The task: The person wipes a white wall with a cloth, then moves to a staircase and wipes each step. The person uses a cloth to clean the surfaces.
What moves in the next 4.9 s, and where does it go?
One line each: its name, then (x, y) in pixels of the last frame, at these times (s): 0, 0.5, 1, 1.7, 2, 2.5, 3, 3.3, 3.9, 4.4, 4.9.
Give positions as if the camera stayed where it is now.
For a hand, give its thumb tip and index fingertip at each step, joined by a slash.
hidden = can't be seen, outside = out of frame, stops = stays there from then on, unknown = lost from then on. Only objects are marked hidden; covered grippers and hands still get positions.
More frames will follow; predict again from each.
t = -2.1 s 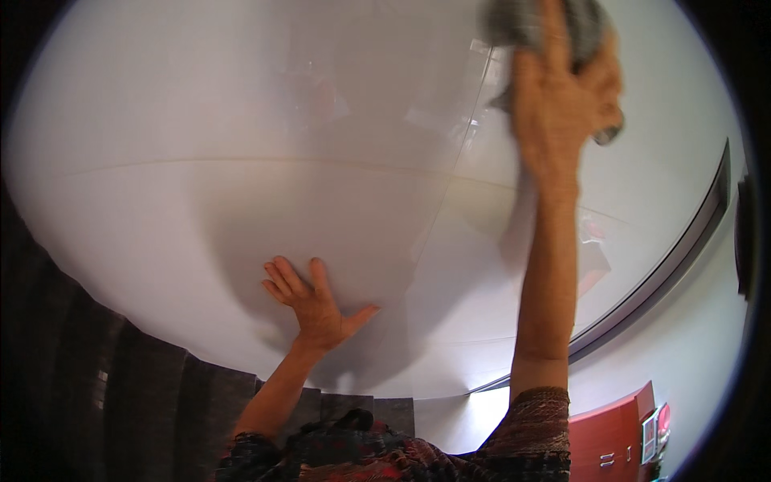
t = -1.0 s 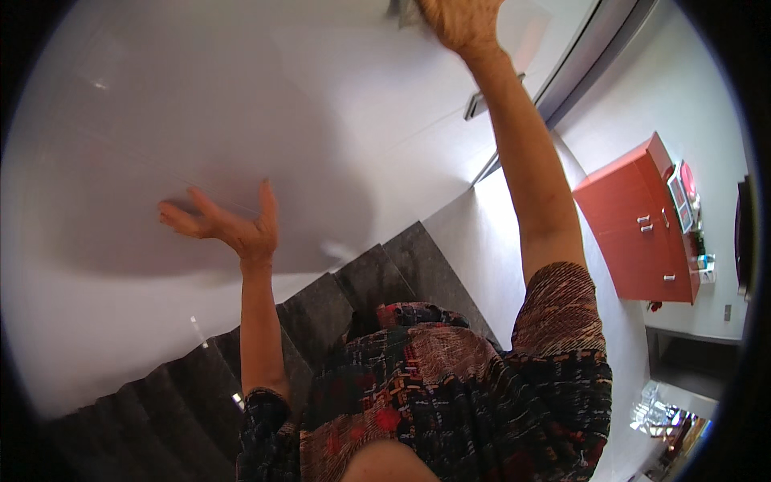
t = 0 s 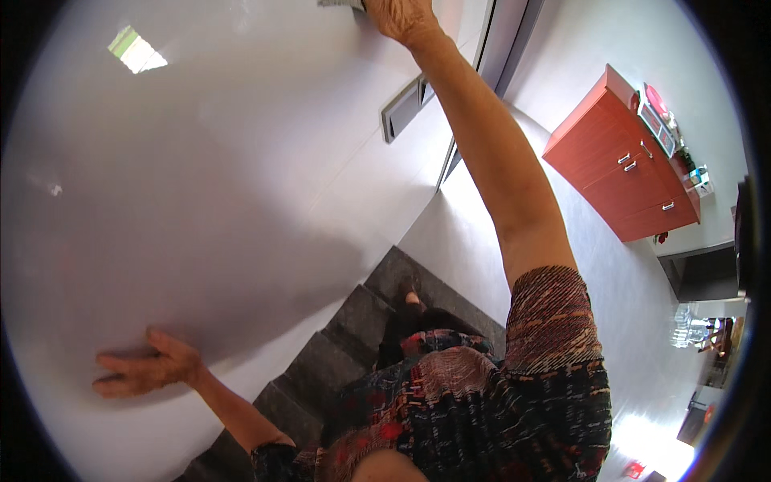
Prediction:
gray cleaning cloth: (343, 4) outside hidden (456, 43) outside outside (331, 36) (403, 19) (430, 115) (437, 26) (448, 87)
left hand: (150, 324)/(100, 352) (137, 341)/(99, 366) (200, 298)/(153, 340) (316, 144)/(276, 135) (314, 147)/(274, 137) (319, 147)/(275, 139) (332, 151)/(273, 145) (330, 154)/(271, 148) (327, 154)/(266, 149) (318, 152)/(273, 142) (313, 158)/(264, 148)
right hand: outside (316, 6)/outside unknown

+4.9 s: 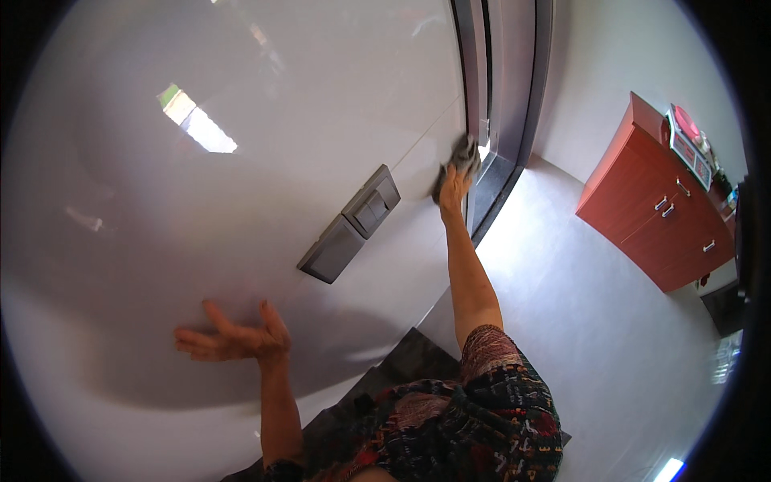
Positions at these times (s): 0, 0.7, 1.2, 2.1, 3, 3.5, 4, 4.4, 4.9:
gray cleaning cloth: (460, 164) (422, 250) (398, 230) (304, 209) (464, 80) (262, 207) (128, 294) (213, 362) (297, 328)
left hand: (259, 301)/(202, 302) (263, 302)/(206, 302) (276, 296)/(218, 287) (239, 344)/(191, 336) (243, 320)/(190, 328) (267, 323)/(206, 318) (195, 409)/(176, 427) (204, 401)/(183, 415) (200, 388)/(180, 419)
right hand: (448, 165)/(464, 157) (422, 242)/(432, 233) (384, 252)/(402, 219) (319, 235)/(295, 208) (457, 112)/(470, 72) (275, 235)/(239, 226) (154, 305)/(139, 317) (226, 377)/(226, 374) (308, 343)/(292, 348)

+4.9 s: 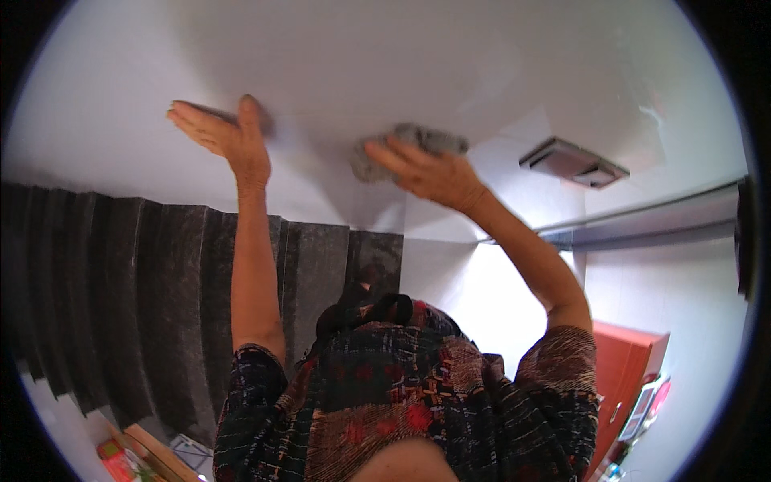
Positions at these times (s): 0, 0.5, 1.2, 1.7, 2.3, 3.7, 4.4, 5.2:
gray cleaning cloth: (407, 149) (476, 74) (397, 155) (520, 179) (583, 183) (627, 146) (638, 151) (639, 135)
left hand: (250, 94)/(176, 107) (234, 93)/(169, 105) (247, 115)/(193, 114) (441, 153)/(403, 131) (442, 141)/(414, 123) (462, 142)/(421, 123) (456, 140)/(413, 124) unknown
right hand: (396, 171)/(381, 158) (470, 11)/outside (385, 166)/(373, 148) (511, 192)/(521, 172) (564, 193)/(572, 183) (612, 165)/(614, 162) (622, 161)/(628, 161) (625, 146)/(632, 144)

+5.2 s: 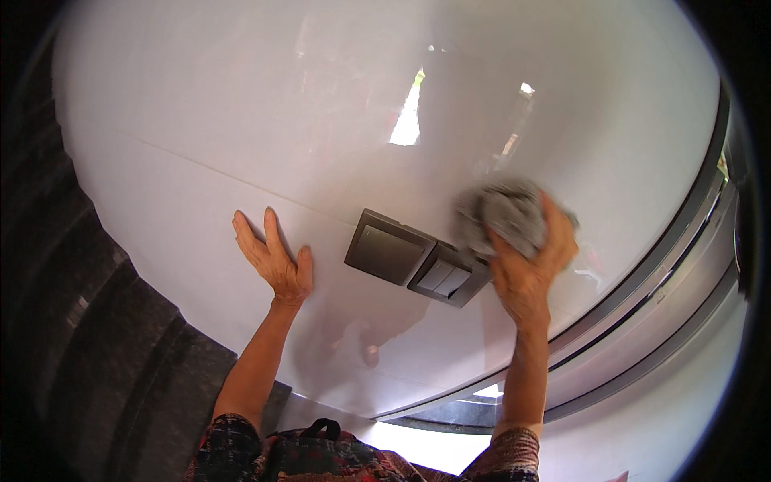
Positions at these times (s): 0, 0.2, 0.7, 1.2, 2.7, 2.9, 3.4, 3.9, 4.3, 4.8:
gray cleaning cloth: (508, 221) (434, 176) (597, 239) (520, 129) (557, 246) (495, 307) (570, 325) (563, 327) (543, 349) (533, 309)
right hand: (496, 242)/(498, 231) (423, 211)/(427, 208) (578, 253)/(606, 226) (495, 155)/(508, 129) (532, 264)/(543, 243) (474, 313)/(482, 304) (545, 325)/(577, 323) (541, 329)/(572, 320) (525, 347)/(548, 343) (516, 317)/(527, 302)

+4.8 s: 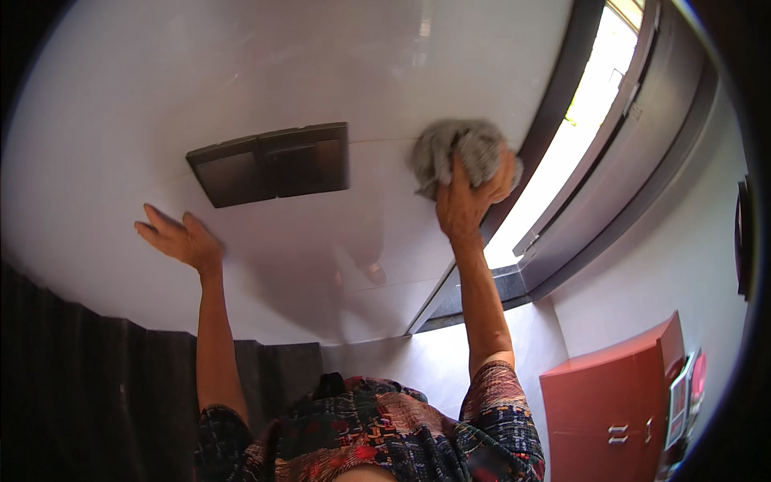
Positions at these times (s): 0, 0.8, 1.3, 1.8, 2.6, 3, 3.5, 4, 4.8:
gray cleaning cloth: (464, 157) (352, 263) (331, 226) (270, 225) (254, 233) (142, 203) (215, 240) (226, 259) (226, 269)
left hand: (183, 214)/(147, 207) (315, 274)/(312, 264) (362, 223)/(333, 204) (282, 205)/(256, 210) (289, 229)/(270, 213) (157, 186)/(126, 179) (243, 236)/(214, 223) (241, 249)/(208, 246) (232, 260)/(207, 262)
right hand: (449, 174)/(450, 151) (361, 281)/(347, 267) (410, 154)/(405, 126) (410, 159)/(405, 132) (414, 155)/(412, 130) (415, 160)/(418, 132) (422, 158)/(426, 127) (426, 153)/(433, 125) (429, 152)/(436, 126)

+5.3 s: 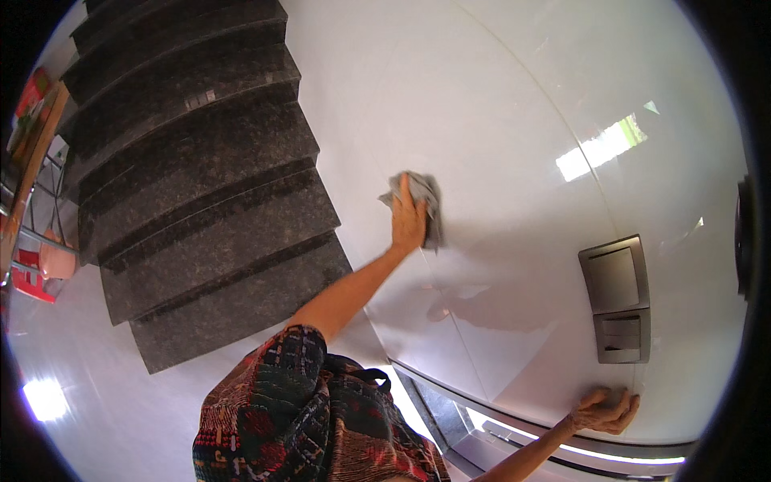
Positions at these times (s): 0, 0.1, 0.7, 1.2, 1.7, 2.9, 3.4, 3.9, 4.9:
gray cleaning cloth: (416, 205) (393, 179) (445, 295) (493, 324) (488, 141) (411, 231) (478, 321) (477, 255) (470, 168)
left hand: (423, 201)/(402, 174) (397, 172)/(376, 153) (451, 297)/(437, 279) (494, 328)/(491, 304) (489, 159)/(497, 121) (413, 223)/(395, 212) (485, 321)/(461, 302) (479, 252)/(465, 229) (472, 174)/(443, 140)
right hand: (611, 391)/(632, 389) (610, 389)/(630, 388) (609, 381)/(626, 379) (609, 373)/(616, 364) (604, 389)/(611, 380) (608, 394)/(614, 386) (603, 319)/(608, 305) (605, 345)/(618, 330) (604, 366)/(623, 360)

